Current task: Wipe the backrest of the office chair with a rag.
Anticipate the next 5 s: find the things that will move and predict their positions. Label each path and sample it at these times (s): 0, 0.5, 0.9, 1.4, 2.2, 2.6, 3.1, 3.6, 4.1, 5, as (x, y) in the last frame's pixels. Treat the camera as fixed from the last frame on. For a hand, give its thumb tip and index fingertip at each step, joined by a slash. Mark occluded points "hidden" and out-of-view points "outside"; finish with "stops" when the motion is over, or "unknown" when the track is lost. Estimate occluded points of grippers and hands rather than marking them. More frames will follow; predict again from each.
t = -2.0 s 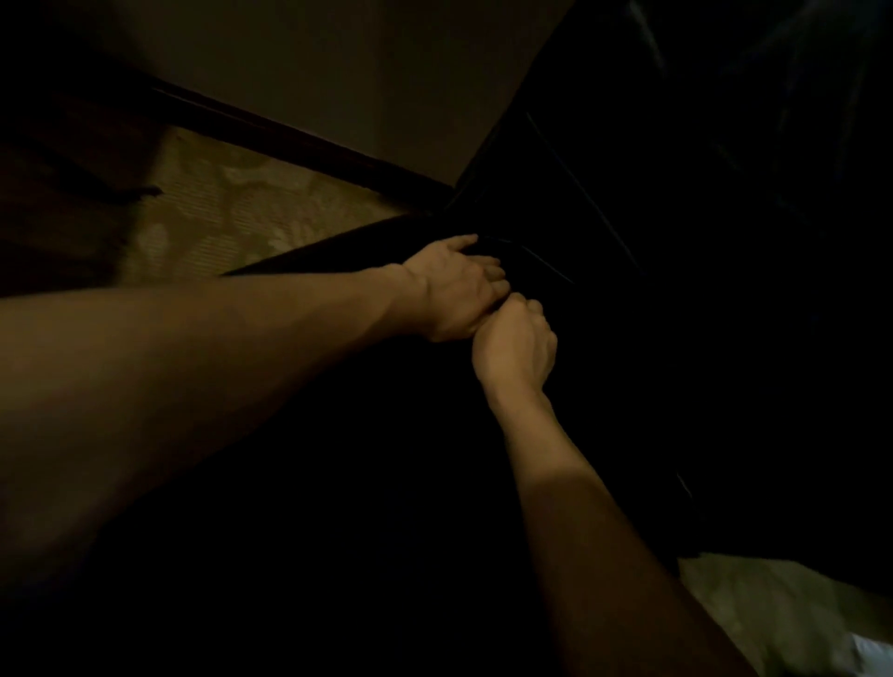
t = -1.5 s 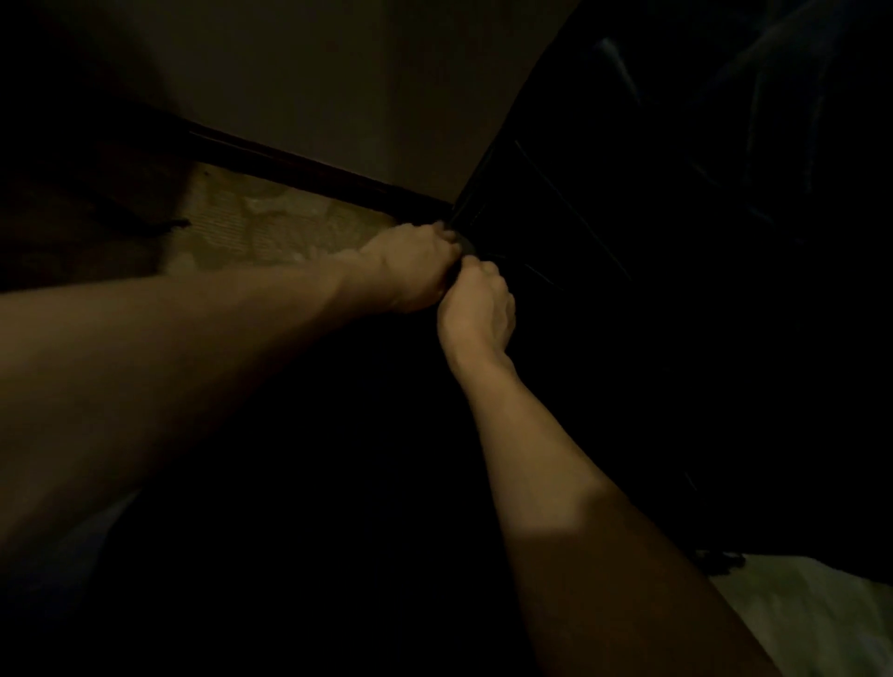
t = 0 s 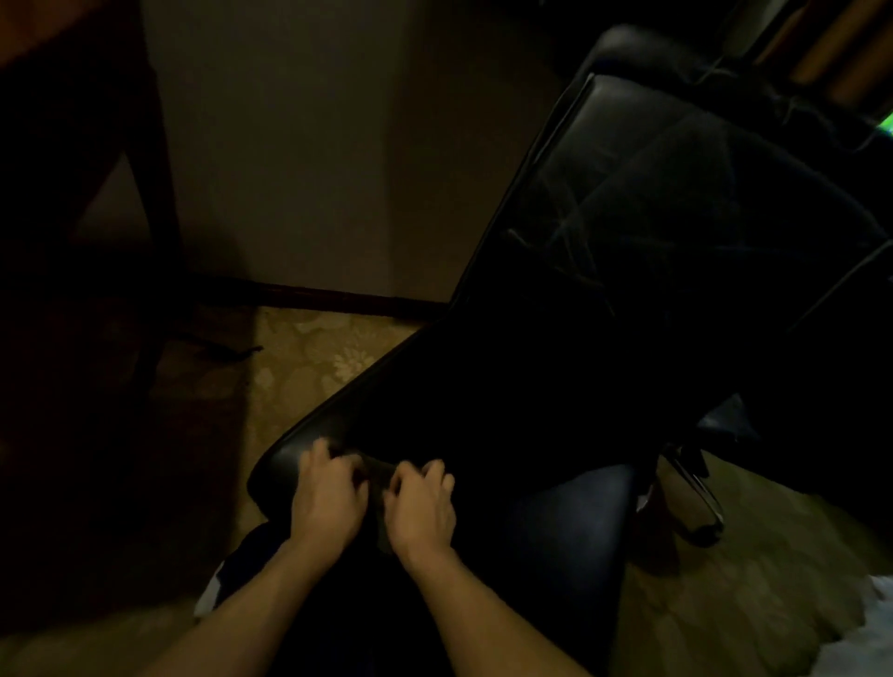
dark green rag: (377, 477) (533, 437) (688, 374) (718, 279) (761, 92) (719, 36) (643, 28) (641, 52) (649, 58) (679, 62)
left hand: (366, 477)/(364, 466) (514, 426)/(523, 422) (664, 337)/(661, 337) (706, 247)/(695, 245) (744, 59)/(739, 63) (683, 12)/(696, 10) (616, 14)/(607, 18) (621, 66)/(633, 31) (637, 67)/(639, 38) (653, 75)/(678, 28)
right hand: (391, 484)/(396, 477) (539, 448)/(546, 448) (719, 375)/(701, 386) (735, 273)/(725, 287) (781, 105)/(784, 107) (741, 37)/(746, 40) (674, 11)/outside (670, 44)/(662, 33) (668, 70)/(668, 45) (700, 67)/(699, 47)

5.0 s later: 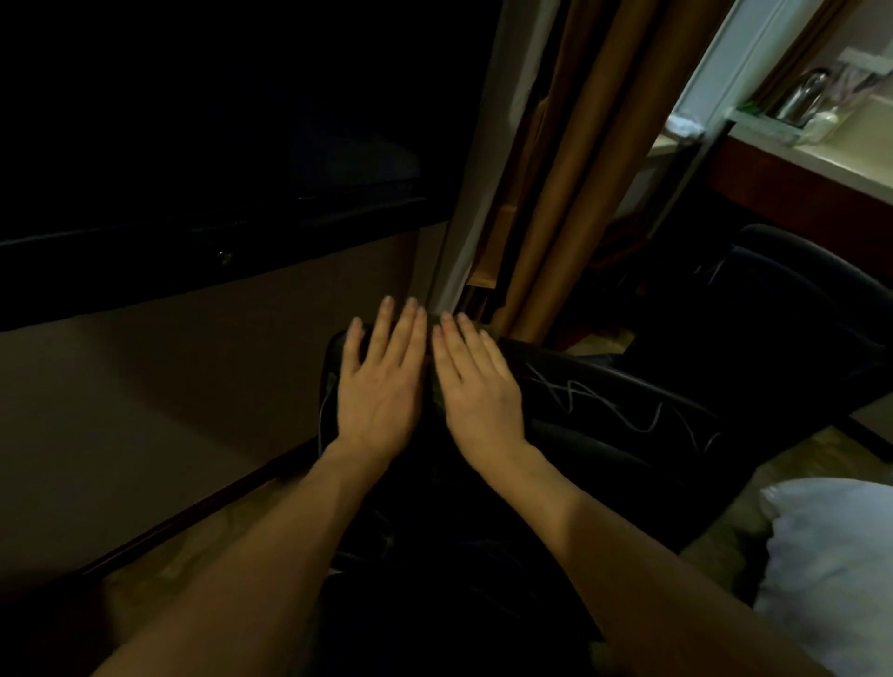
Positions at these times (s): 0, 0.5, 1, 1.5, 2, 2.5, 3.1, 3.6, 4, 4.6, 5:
dark green rag: (430, 356) (427, 357) (610, 402) (524, 382) (537, 381) (699, 447) (804, 524) (799, 543) (753, 479) (607, 404) (477, 368)
left hand: (408, 368)/(411, 307) (414, 361)/(409, 302) (587, 401)/(609, 342) (512, 366)/(513, 322) (528, 367)/(518, 326) (698, 435)/(695, 390) (804, 508)/(800, 471) (822, 516)/(796, 497) (761, 452)/(753, 426) (588, 399)/(614, 351) (457, 370)/(473, 318)
right hand: (456, 373)/(446, 326) (459, 380)/(438, 324) (639, 427)/(630, 372) (544, 396)/(541, 346) (559, 401)/(554, 349) (719, 474)/(728, 420) (813, 530)/(833, 493) (789, 543)/(777, 513) (762, 469)/(767, 441) (617, 411)/(638, 372) (491, 380)/(501, 337)

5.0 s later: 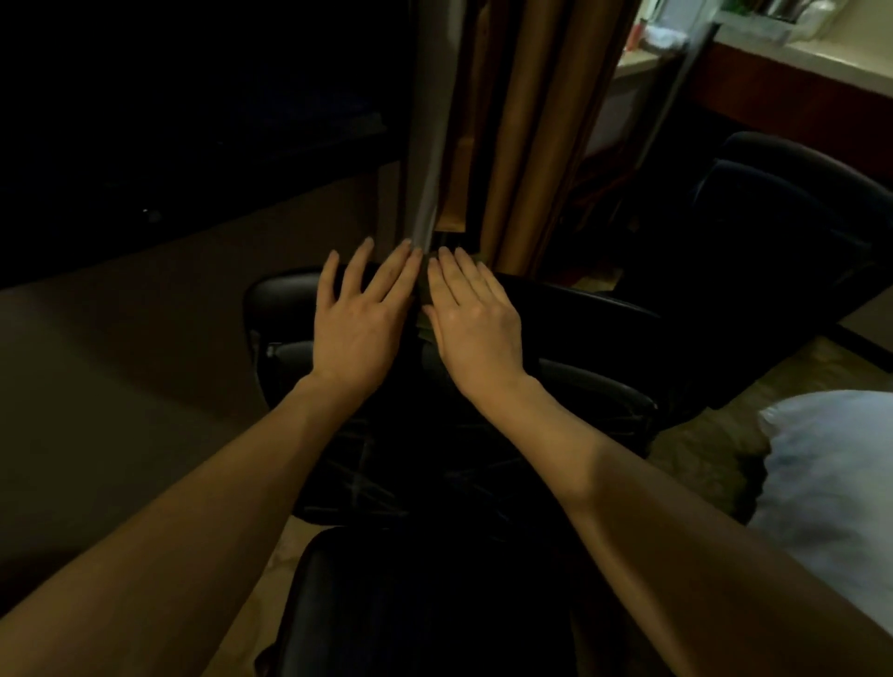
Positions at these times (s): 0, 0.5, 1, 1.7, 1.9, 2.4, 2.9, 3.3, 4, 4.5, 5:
dark green rag: (421, 300) (279, 305) (425, 336) (805, 509) (776, 461) (712, 380) (683, 386) (656, 421) (647, 411) (621, 444) (601, 477)
left hand: (401, 303)/(410, 247) (254, 314)/(251, 262) (396, 362)/(406, 297) (795, 515)/(745, 464) (758, 462)/(746, 435) (690, 374)/(671, 383) (673, 398)/(675, 402) (654, 448)/(647, 447) (626, 481)/(636, 479) (606, 526)/(619, 530) (605, 543)/(609, 546)
right hand: (439, 312)/(443, 264) (312, 322)/(295, 270) (447, 343)/(431, 306) (818, 494)/(823, 483) (794, 445)/(799, 433) (708, 367)/(756, 346) (681, 388)/(674, 368) (650, 425)/(646, 397) (652, 409)/(648, 396) (622, 448)/(616, 429) (593, 485)/(589, 467)

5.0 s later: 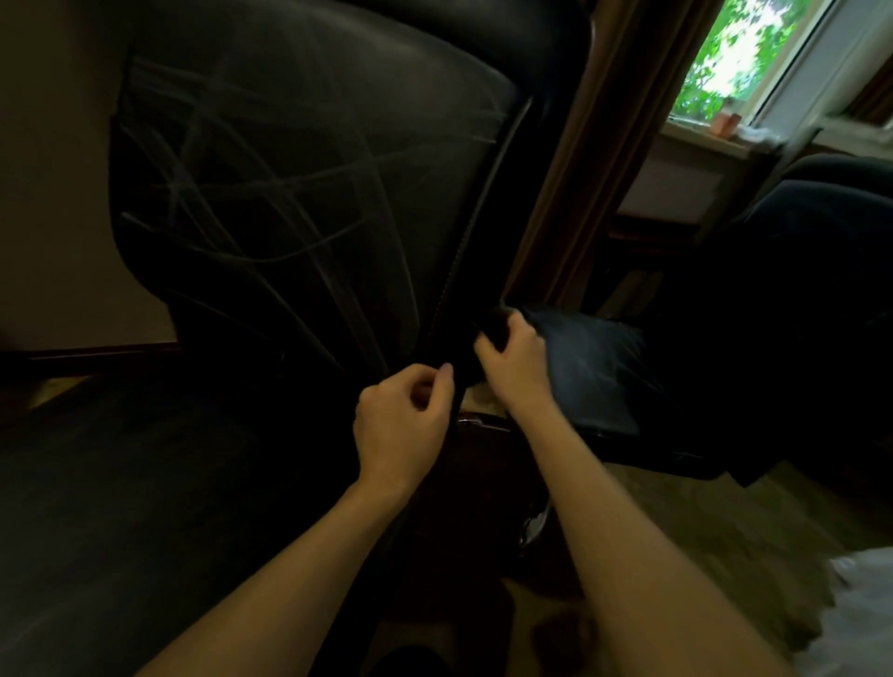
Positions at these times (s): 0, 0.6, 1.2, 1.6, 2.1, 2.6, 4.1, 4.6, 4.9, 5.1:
dark green rag: (493, 329) (485, 351) (437, 427) (428, 439) (445, 407) (426, 448) (473, 611) (455, 609) (535, 577) (638, 432)
left hand: (446, 361)/(455, 383) (396, 404)/(405, 435) (393, 454)/(398, 475) (397, 460)/(392, 484) (413, 440)/(396, 422) (410, 483)/(386, 448) (373, 648)/(369, 659) (365, 644)/(365, 653) (391, 661)/(391, 637) (603, 619)/(559, 446)
right hand: (476, 330)/(482, 314) (467, 353)/(481, 333) (426, 432)/(435, 409) (422, 436)/(437, 412) (436, 409)/(449, 387) (425, 446)/(435, 420) (466, 597)/(542, 567) (458, 582)/(512, 561) (566, 556)/(598, 522) (739, 384)/(817, 324)

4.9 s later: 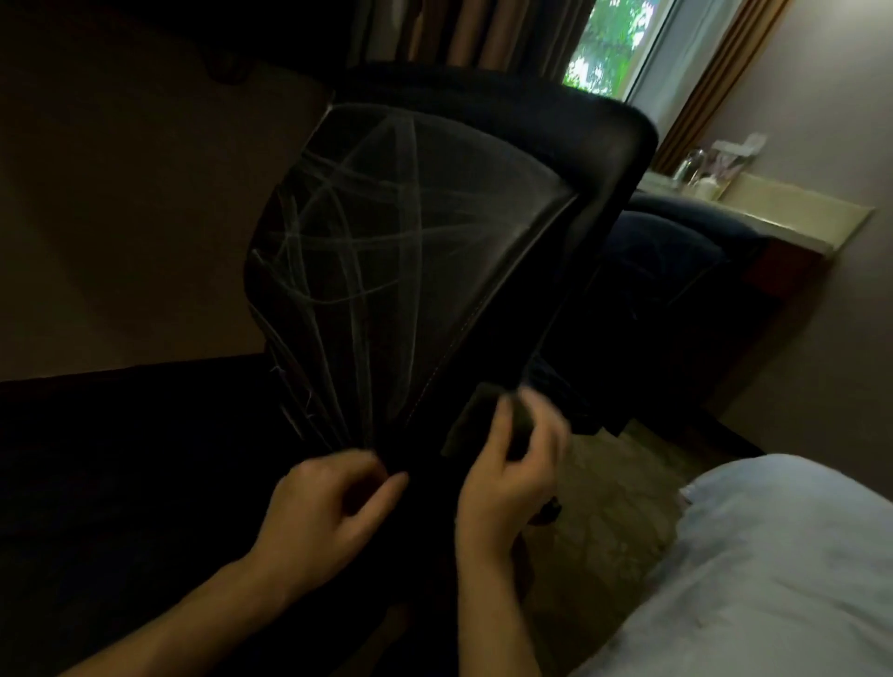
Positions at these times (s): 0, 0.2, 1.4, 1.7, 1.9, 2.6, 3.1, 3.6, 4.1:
dark green rag: (488, 422) (534, 294) (531, 243) (504, 275) (494, 289) (429, 366) (400, 407) (371, 429) (344, 420)
black leather office chair: (328, 419) (328, 419) (328, 419) (328, 419) (328, 419) (328, 419) (328, 419) (328, 419) (216, 341)
left hand: (408, 480)/(398, 489) (528, 358)/(499, 309) (513, 244)/(496, 240) (478, 272)/(458, 273) (471, 289)/(453, 291) (409, 376)/(394, 385) (385, 420)/(375, 429) (356, 427)/(352, 424) (332, 426)/(338, 425)
right hand: (505, 400)/(520, 383) (570, 263)/(600, 245) (528, 253)/(550, 234) (493, 288)/(516, 268) (495, 300)/(509, 280) (424, 376)/(438, 358) (402, 414)/(404, 401) (378, 429)/(391, 422) (359, 413)/(390, 414)

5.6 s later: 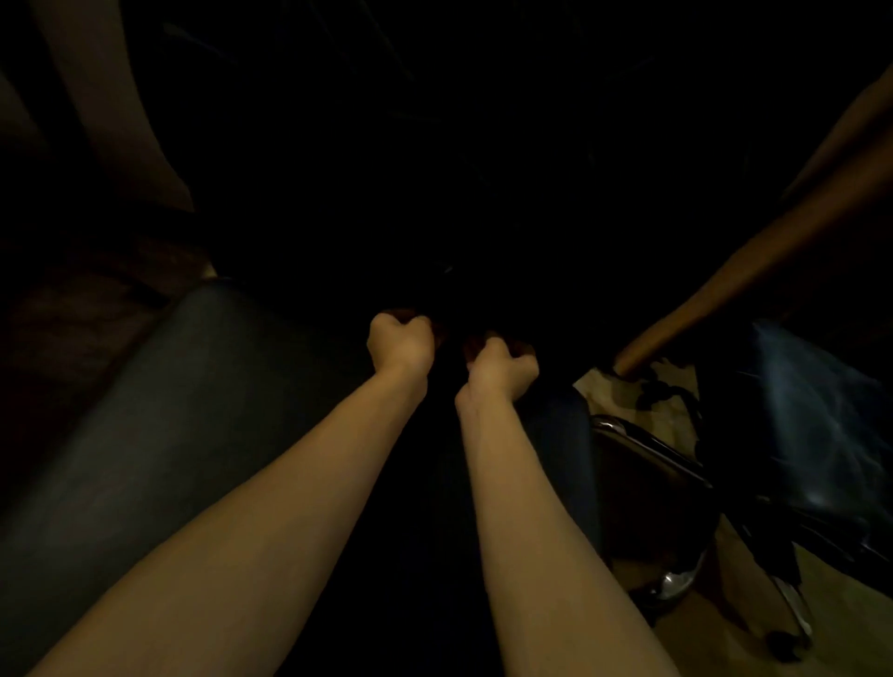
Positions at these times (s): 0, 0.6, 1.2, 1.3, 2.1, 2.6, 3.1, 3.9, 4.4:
dark green rag: (453, 335) (243, 300) (141, 295) (122, 280) (182, 295) (175, 222) (241, 296) (343, 298) (394, 263)
black leather office chair: (419, 265) (343, 246) (353, 237) stops
left hand: (425, 324)/(430, 317) (196, 294)/(191, 272) (58, 286)/(47, 270) (33, 264)/(26, 250) (122, 289)/(126, 290) (94, 207)/(91, 208) (196, 286)/(185, 275) (305, 288)/(307, 278) (363, 255)/(359, 252)
right hand: (486, 344)/(492, 334) (285, 299)/(290, 288) (183, 289)/(182, 279) (171, 278)/(177, 263) (221, 292)/(239, 288) (229, 236)/(241, 229) (287, 287)/(298, 284) (380, 303)/(393, 299) (429, 258)/(437, 252)

